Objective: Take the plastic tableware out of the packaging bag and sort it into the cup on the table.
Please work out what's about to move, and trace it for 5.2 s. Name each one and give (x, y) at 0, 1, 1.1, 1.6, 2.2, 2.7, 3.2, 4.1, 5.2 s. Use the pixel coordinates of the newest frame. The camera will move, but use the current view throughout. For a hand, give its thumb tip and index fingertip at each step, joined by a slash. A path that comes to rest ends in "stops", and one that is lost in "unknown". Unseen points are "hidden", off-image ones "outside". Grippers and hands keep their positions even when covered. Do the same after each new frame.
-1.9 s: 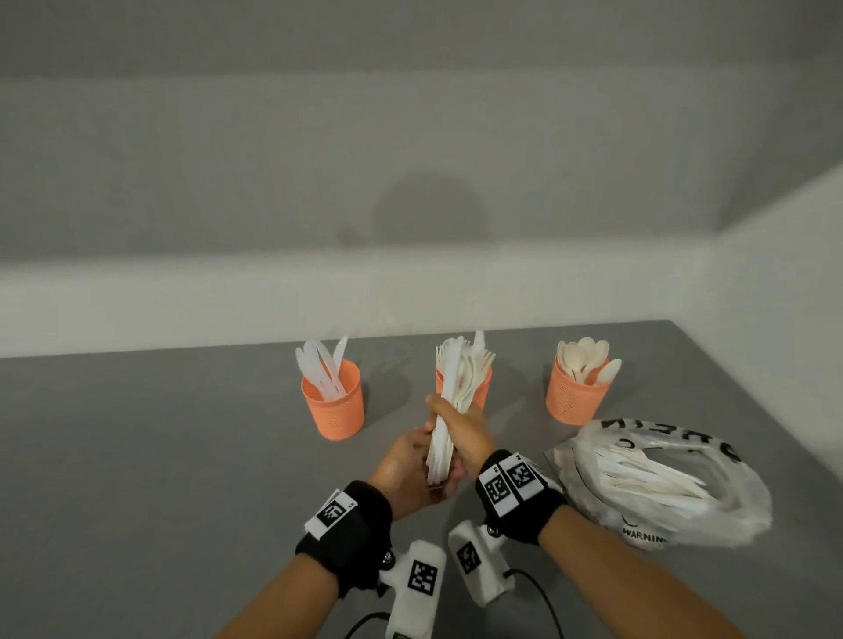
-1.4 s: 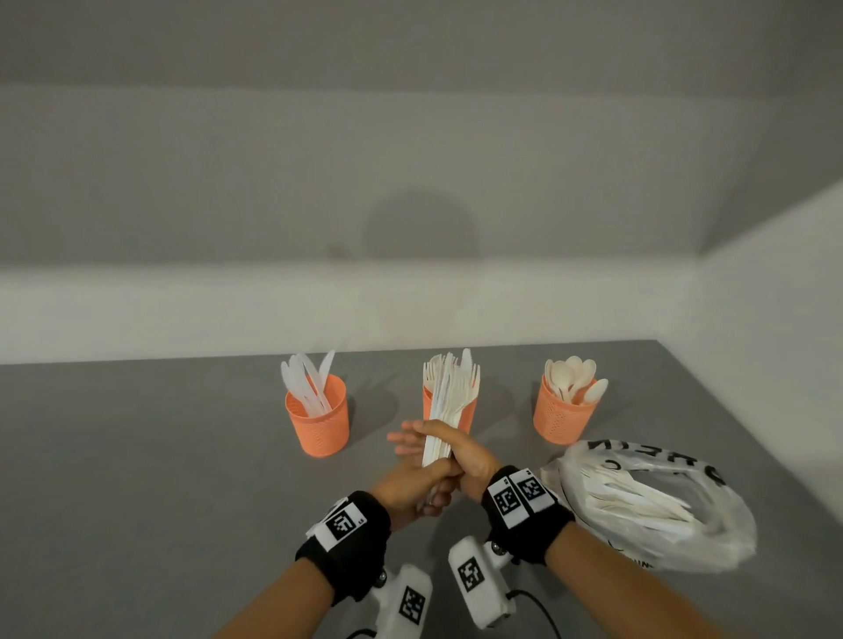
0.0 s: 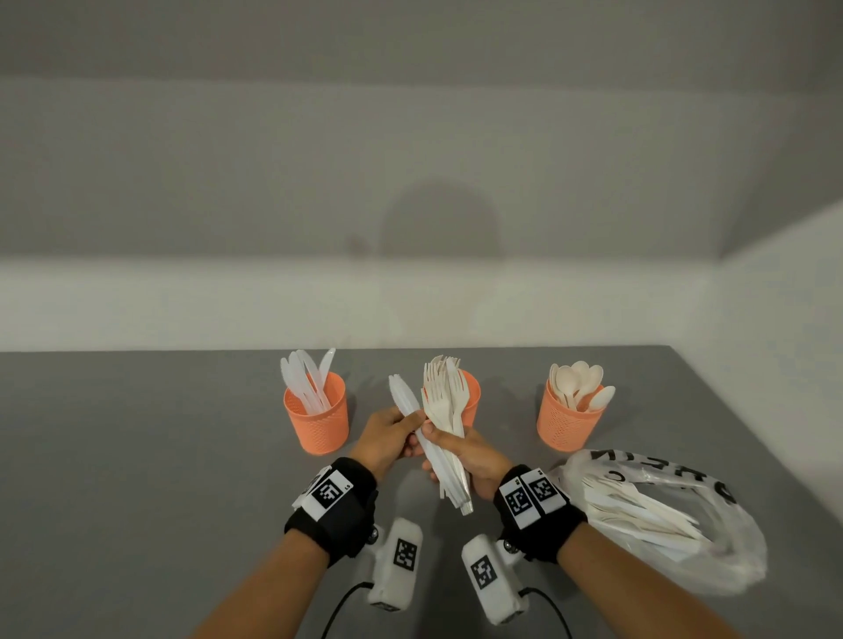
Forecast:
bunch of white plastic cutlery: (448, 435) (436, 424) (438, 427) (443, 431) (437, 433) (434, 415) (439, 416) (439, 412) (479, 435)
bunch of white plastic knives: (419, 424) (403, 419) (401, 418) (376, 416) (377, 402) (386, 417) (306, 357) hidden hidden
left hand: (423, 410)/(429, 427) (447, 403)/(436, 407) (444, 409)/(435, 411) (393, 376)/(404, 398) (404, 378)/(399, 379) (409, 390)/(406, 410) (320, 330)/(321, 363) (336, 345)/(321, 341) (408, 383)/(421, 384)
right hand: (419, 423)/(413, 432) (418, 439)/(425, 413) (420, 454)/(411, 441) (416, 427)/(424, 440) (420, 413)/(414, 438) (414, 400)/(406, 418) (419, 405)/(419, 417) (424, 399)/(417, 412) (463, 424)/(448, 427)

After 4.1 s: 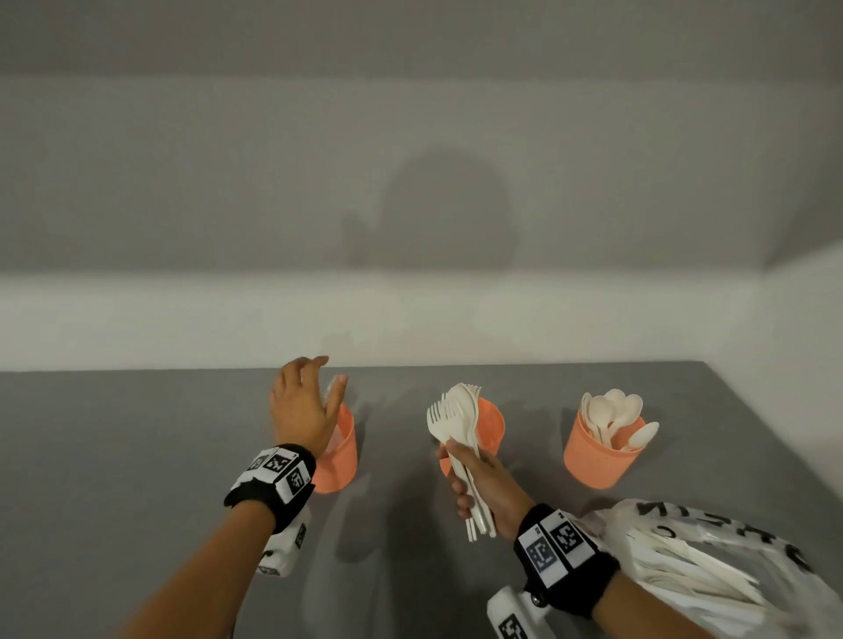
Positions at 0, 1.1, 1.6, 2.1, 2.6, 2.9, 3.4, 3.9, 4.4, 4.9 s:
bunch of white plastic cutlery: (464, 457) (511, 487) (508, 490) (510, 485) (522, 470) (522, 465) (511, 454) (569, 470) (611, 415) (652, 385)
bunch of white plastic forks: hidden (437, 451) (463, 482) (467, 476) (451, 472) (458, 479) (476, 461) (498, 452) (569, 392) (476, 373)
left hand: (344, 377)/(328, 368) (428, 424)/(443, 426) (488, 453)/(493, 476) (480, 447)/(501, 463) (468, 445)/(473, 453) (471, 440)/(484, 454) (498, 438)/(507, 461) (537, 423)/(525, 446) (605, 383)/(605, 380) (483, 332)/(494, 367)
right hand: (446, 441)/(438, 457) (493, 475)/(474, 476) (492, 461)/(479, 507) (492, 458)/(475, 486) (503, 465)/(500, 471) (513, 461)/(509, 461) (508, 457)/(506, 481) (566, 454)/(562, 479) (594, 387)/(573, 371) (655, 368)/(645, 359)

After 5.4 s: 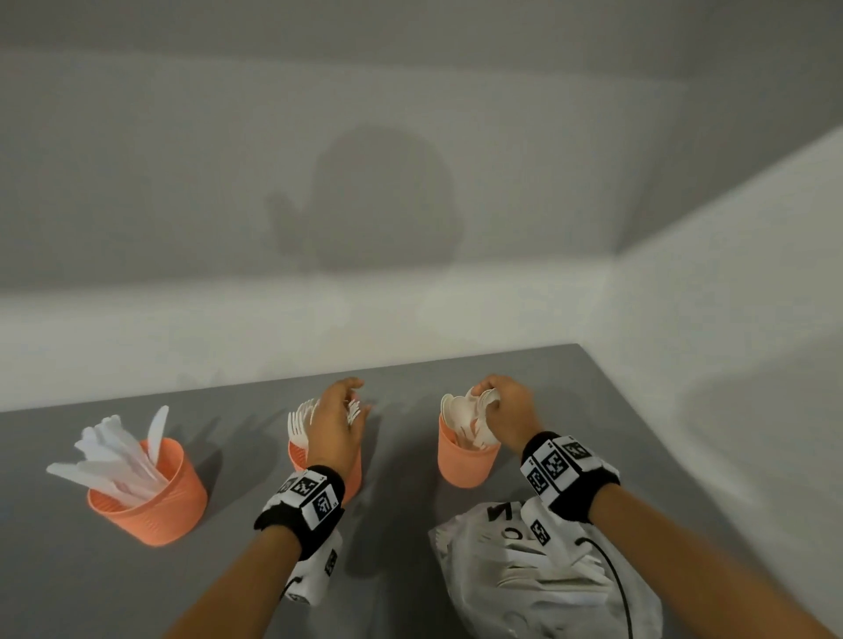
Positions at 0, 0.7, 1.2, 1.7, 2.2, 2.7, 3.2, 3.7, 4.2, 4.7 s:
clear plastic packaging bag: (547, 577) (547, 577) (547, 577) (543, 596) (541, 591) (552, 590) (548, 593) (547, 591) (553, 606) (555, 595)
bunch of white plastic forks: (329, 423) (324, 431) (320, 437) stops
bunch of white plastic cutlery: hidden hidden hidden (514, 572) (494, 556) (501, 553) (502, 552) (511, 556) (550, 534) (472, 500)
left hand: (363, 404)/(361, 387) (378, 429)/(347, 381) (433, 483)/(439, 454) (481, 587)/(487, 536) (450, 569)/(467, 528) (439, 560)/(458, 521) (441, 559)/(459, 523) (448, 551)/(457, 516) (465, 545)/(471, 529) (377, 533)/(426, 559)
right hand: (498, 407)/(475, 395) (453, 400)/(478, 370) (499, 480)/(495, 484) (546, 617)/(537, 529) (515, 588)/(495, 521) (523, 581)/(506, 512) (512, 592)/(505, 540) (531, 588)/(506, 529) (524, 560)/(517, 526) (419, 482)/(432, 499)

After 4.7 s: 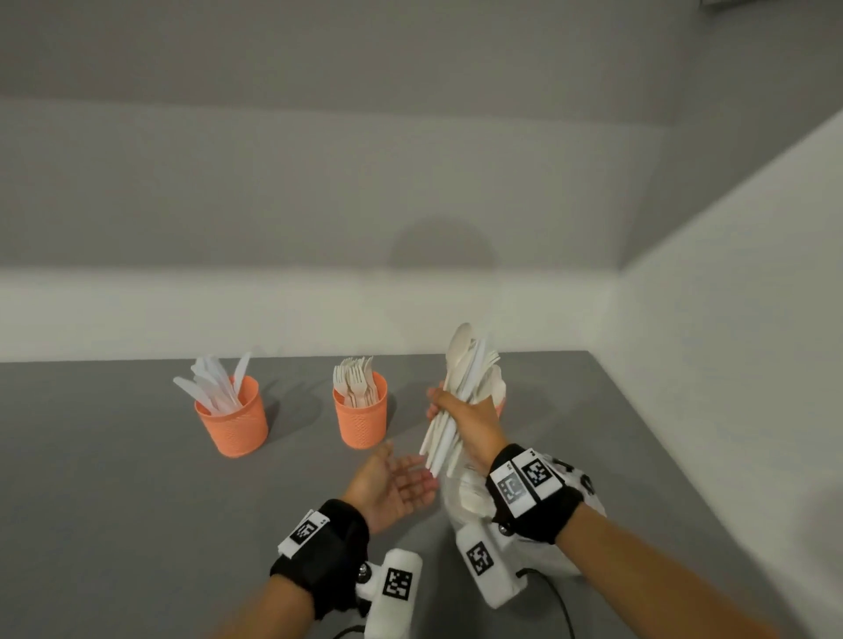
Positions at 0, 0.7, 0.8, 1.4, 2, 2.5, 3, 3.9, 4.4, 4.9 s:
bunch of white plastic cutlery: (458, 398) (313, 423) (304, 430) (315, 416) (332, 407) (313, 422) (326, 420) (330, 421) (331, 419) (329, 426)
bunch of white plastic knives: hidden hidden hidden hidden hidden hidden (297, 411) (289, 373) (296, 398) (266, 413)
left hand: (394, 439)/(427, 461) (299, 470)/(319, 462) (303, 488)/(322, 469) (338, 465)/(336, 468) (332, 449)/(332, 468) (293, 372)/(285, 376) (296, 386)/(297, 398) (305, 375)/(302, 374) (315, 392)/(318, 398) (274, 381)/(282, 374)
right hand: (425, 395)/(432, 403) (303, 433)/(298, 431) (297, 437)/(291, 440) (295, 422)/(289, 433) (315, 417)/(314, 415) (301, 435)/(282, 428) (308, 431)/(296, 431) (313, 415)/(306, 425) (315, 419)/(305, 430) (319, 440)/(308, 430)

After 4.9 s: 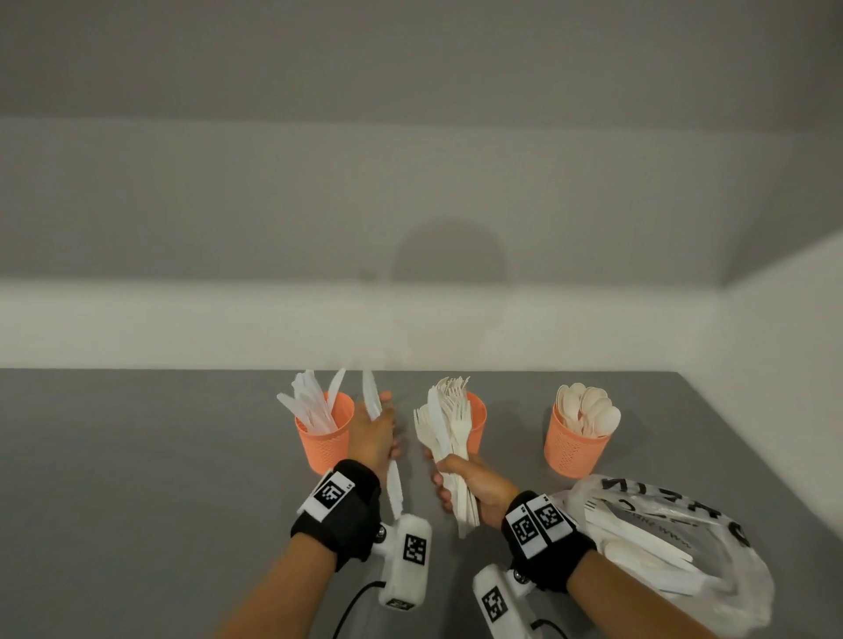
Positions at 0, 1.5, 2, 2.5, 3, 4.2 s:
bunch of white plastic cutlery: (450, 455) (464, 442) (470, 436) (476, 427) (470, 427) (501, 424)
bunch of white plastic knives: (381, 437) (406, 429) (318, 345) (316, 385) hidden (325, 403)
left hand: (388, 404)/(394, 396) (413, 412)/(424, 432) (334, 309)/(339, 349) (353, 372)/(343, 364) (358, 371)/(343, 359) (504, 424)/(501, 430)
right hand: (434, 468)/(422, 457) (439, 434)/(430, 435) (448, 417)/(450, 433) (452, 415)/(454, 428) (447, 415)/(445, 419) (481, 436)/(489, 425)

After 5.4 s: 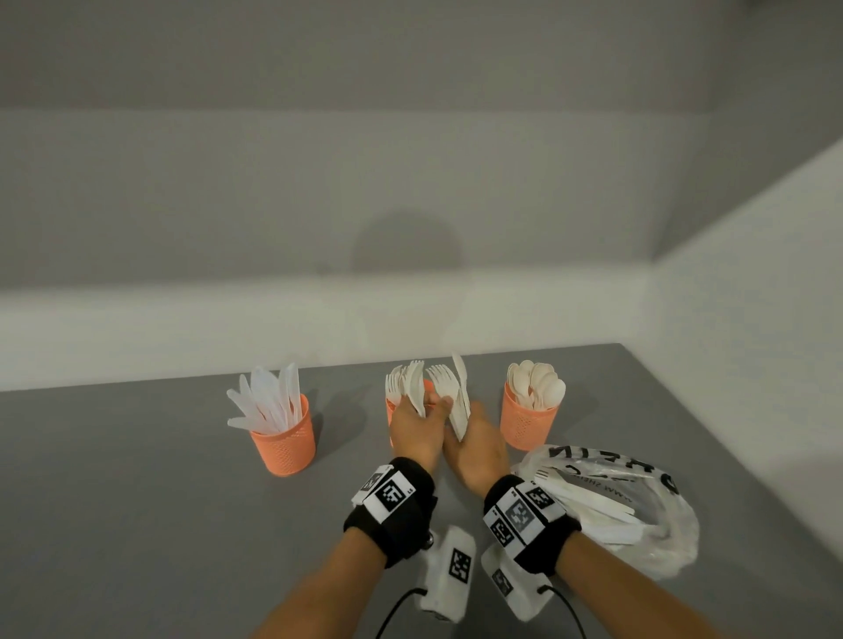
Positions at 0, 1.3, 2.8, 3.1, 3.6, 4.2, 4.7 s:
bunch of white plastic cutlery: (456, 403) (443, 399) (436, 451) (465, 436) (563, 345) (547, 377) (541, 383)
bunch of white plastic forks: (415, 398) (404, 423) (375, 420) (419, 413) (380, 341) (408, 371) (413, 382)
left hand: (449, 400)/(450, 405) (437, 388)/(437, 416) (407, 401)/(406, 407) (453, 391)/(452, 407) (397, 311)/(400, 339) (424, 347)/(415, 361) (423, 376)/(410, 366)
right hand: (441, 417)/(453, 402) (443, 400)/(432, 413) (434, 451)/(404, 459) (453, 404)/(440, 392) (572, 337)/(564, 323) (542, 369)/(541, 361) (548, 380)/(531, 367)

